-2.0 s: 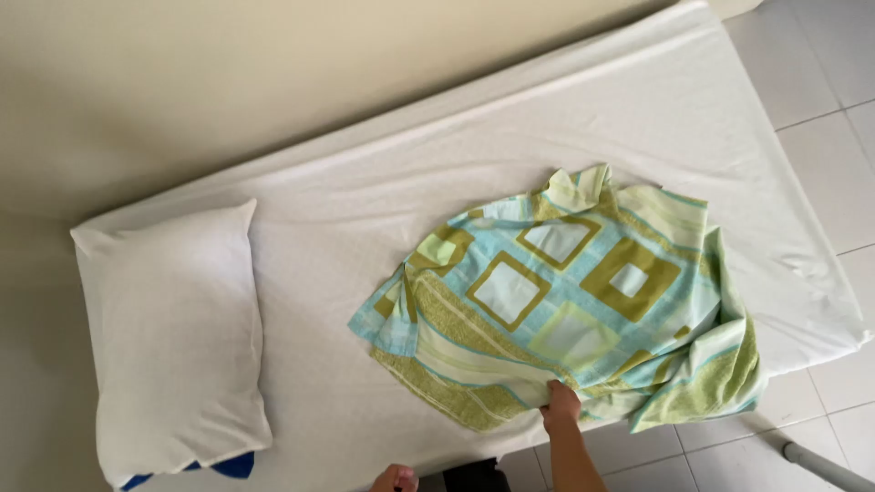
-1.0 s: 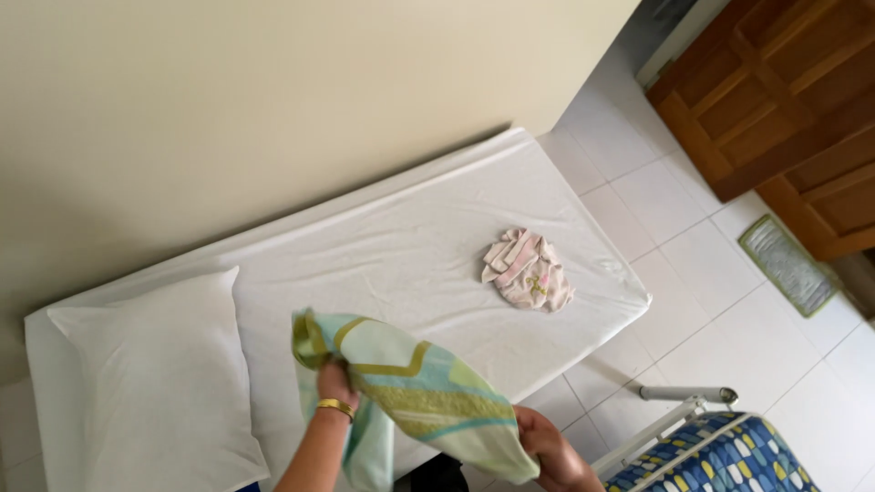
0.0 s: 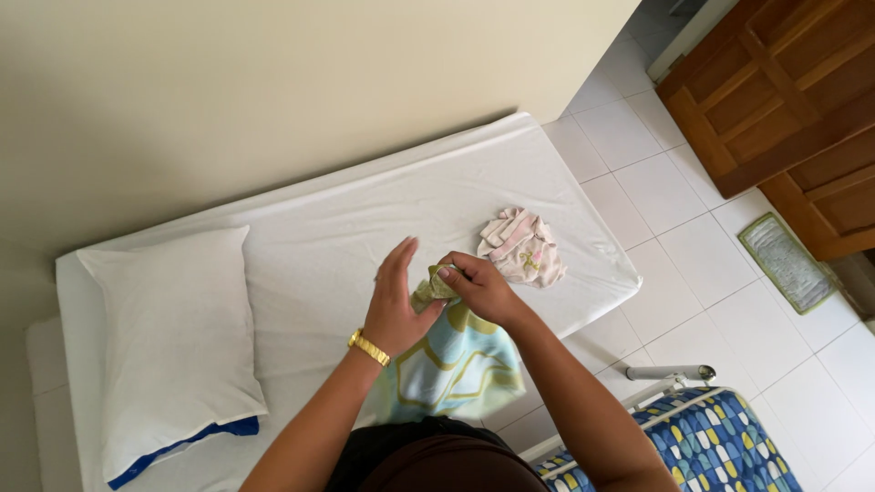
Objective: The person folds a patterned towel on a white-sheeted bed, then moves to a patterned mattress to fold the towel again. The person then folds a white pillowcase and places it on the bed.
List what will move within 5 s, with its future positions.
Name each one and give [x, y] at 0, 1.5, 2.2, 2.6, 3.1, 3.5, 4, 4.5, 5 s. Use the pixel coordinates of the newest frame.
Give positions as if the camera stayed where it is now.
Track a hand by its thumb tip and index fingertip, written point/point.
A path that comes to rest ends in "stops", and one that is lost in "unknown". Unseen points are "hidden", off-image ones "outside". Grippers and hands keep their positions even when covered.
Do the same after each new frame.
green and blue patterned towel: [448, 355] [527, 352] [522, 352] [498, 358] [506, 352] [515, 365] [505, 379] [502, 379] [502, 386]
left hand: [437, 301]/[416, 244] [500, 294]/[501, 280] [472, 312]/[476, 305] [465, 285]/[473, 277] [514, 333]/[499, 287] [513, 327]/[504, 311] [534, 331]/[532, 323] [522, 317]/[530, 319] [534, 334]/[529, 330]
right hand: [443, 273]/[438, 279] [600, 276]/[585, 273] [606, 294]/[592, 298] [526, 318]/[531, 273] [550, 276]/[541, 274] [560, 286]/[554, 285] [565, 310]/[558, 310] [564, 322]/[565, 311] [564, 326]/[560, 316]

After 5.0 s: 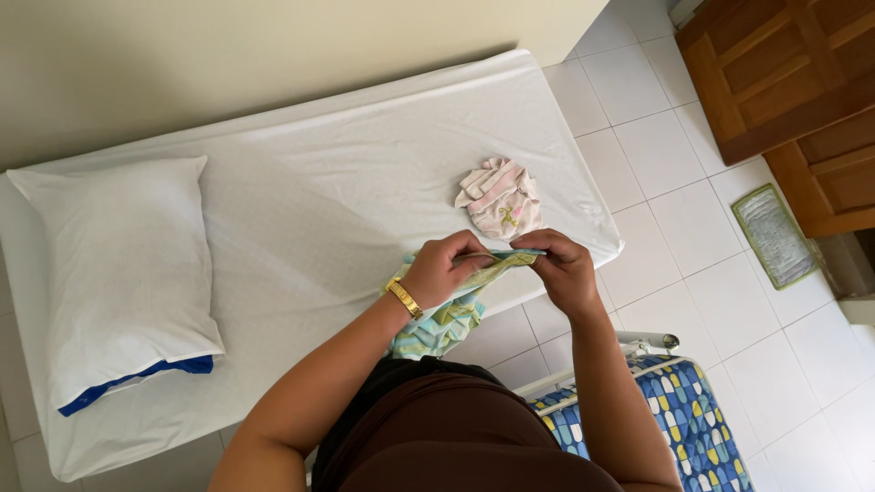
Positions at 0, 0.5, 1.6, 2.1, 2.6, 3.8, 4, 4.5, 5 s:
green and blue patterned towel: [448, 312] [442, 321] [438, 319] [439, 315] [463, 278] [434, 289] [431, 294] [442, 296] [462, 300]
left hand: [487, 262]/[484, 257] [492, 260]/[490, 255] [486, 252]/[484, 246] [482, 293]/[472, 276] [445, 328]/[447, 324] [460, 292]/[456, 283] [463, 335]/[450, 329] [441, 282]/[429, 275] [483, 313]/[463, 329]
right hand: [521, 257]/[518, 246] [501, 251]/[498, 247] [487, 256]/[491, 242] [521, 244]/[524, 239] [560, 248]/[566, 246] [459, 270]/[456, 265] [480, 328]/[486, 323] [480, 336]/[485, 342] [501, 335]/[506, 336]

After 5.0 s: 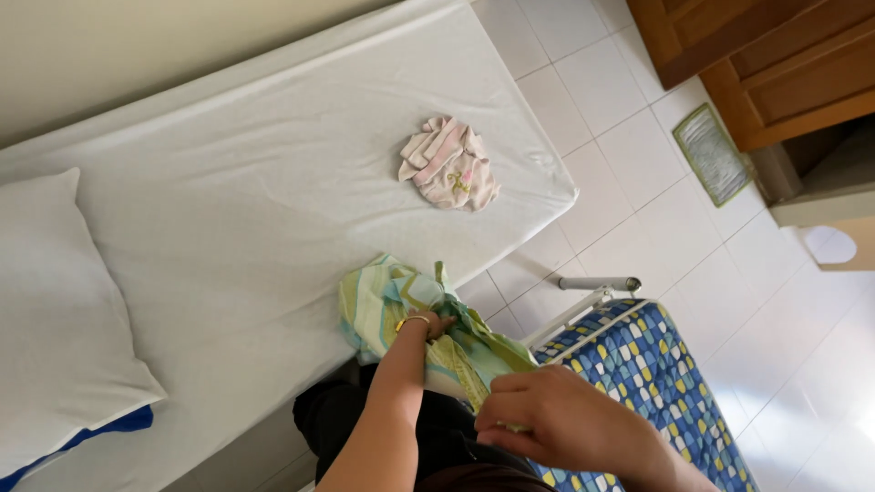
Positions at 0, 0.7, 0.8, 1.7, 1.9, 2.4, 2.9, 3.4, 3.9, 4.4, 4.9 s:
green and blue patterned towel: [431, 328] [417, 308] [417, 311] [408, 311] [389, 347] [379, 391] [414, 373] [449, 389] [394, 371] [312, 387] [319, 439]
left hand: [455, 316]/[436, 333] [393, 284]/[399, 283] [367, 262]/[362, 261] [334, 241]/[331, 241] [364, 256]/[360, 251] [366, 270]/[365, 256] [417, 324]/[429, 294] [468, 318]/[482, 298] [313, 404]/[344, 368] outside [145, 407]/[162, 386]
right hand: [484, 437]/[491, 435] [443, 313]/[435, 314] [444, 323]/[443, 329] [445, 307]/[449, 277] [417, 330]/[393, 303] [396, 365]/[372, 368] [448, 331]/[448, 311] [485, 317]/[496, 304] [406, 340]/[405, 321] [458, 305]/[457, 295] [383, 350]/[382, 317]

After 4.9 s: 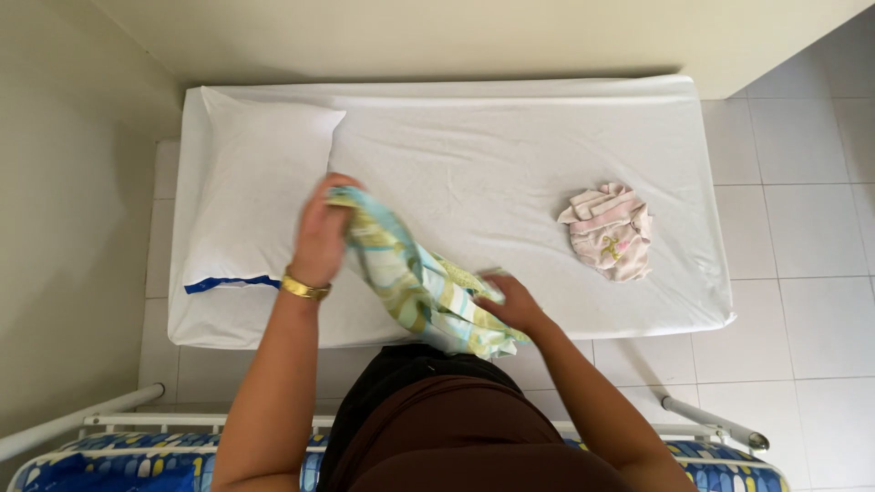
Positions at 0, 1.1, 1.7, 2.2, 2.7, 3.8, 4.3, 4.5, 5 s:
green and blue patterned towel: [424, 287] [486, 288] [571, 345] outside outside outside outside outside outside
left hand: [347, 201]/[360, 194] [500, 243]/[497, 221] [468, 291]/[477, 277] [560, 372]/[570, 369] outside outside outside outside outside
right hand: [476, 301]/[485, 280] [561, 176]/[542, 168] [826, 434]/[805, 424] outside outside outside outside [435, 490]/outside outside

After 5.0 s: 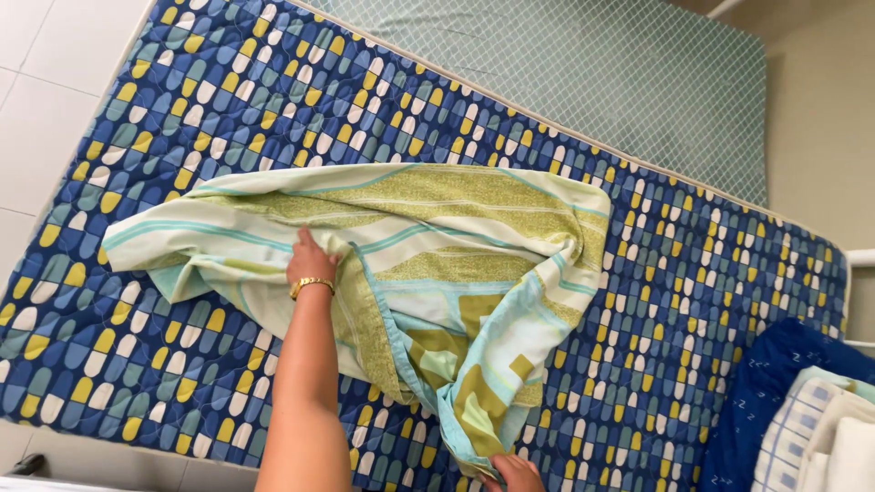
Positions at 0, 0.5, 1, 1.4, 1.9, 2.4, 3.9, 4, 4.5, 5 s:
green and blue patterned towel: [410, 280] [395, 275] [409, 244] [428, 231] [404, 217] [420, 218] [430, 371] [424, 386] [477, 335] [463, 346]
left hand: [339, 256]/[305, 237] [241, 319]/[227, 303] [421, 437]/[402, 426] [361, 361]/[342, 354] [318, 425]/[312, 409] [452, 389]/[449, 378] [404, 398]/[394, 375] [397, 403]/[384, 380] [378, 248]/[376, 248] [262, 287]/[260, 281]
right hand: [480, 480]/[486, 471] [626, 301]/[629, 306] [568, 405]/[558, 387] [659, 300]/[659, 294] [593, 330]/[575, 314] [583, 334]/[577, 317] outside outside outside/[722, 484] [726, 438]/[700, 441]

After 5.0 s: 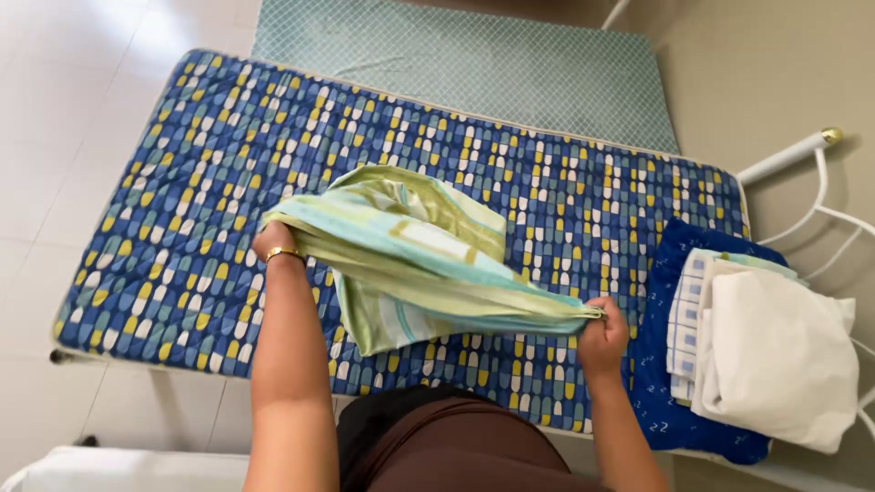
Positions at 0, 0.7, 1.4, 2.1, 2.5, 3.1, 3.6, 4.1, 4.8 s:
green and blue patterned towel: [417, 260] [421, 276] [428, 274] [433, 304] [429, 309] [413, 254] [463, 189] [425, 297] [434, 211]
left hand: [279, 225]/[278, 227] [302, 270]/[303, 273] [335, 317]/[338, 311] [379, 358]/[378, 338] [354, 363]/[351, 357] [287, 166]/[289, 150] [256, 221]/[268, 202] [288, 389]/[292, 375] [346, 244]/[324, 240]
right hand: [597, 310]/[580, 316] [577, 319]/[558, 315] [549, 326]/[530, 320] [553, 368]/[536, 359] [569, 381]/[554, 372] [579, 224]/[582, 221] [614, 266]/[604, 270] [548, 407]/[545, 389] [540, 253]/[556, 245]

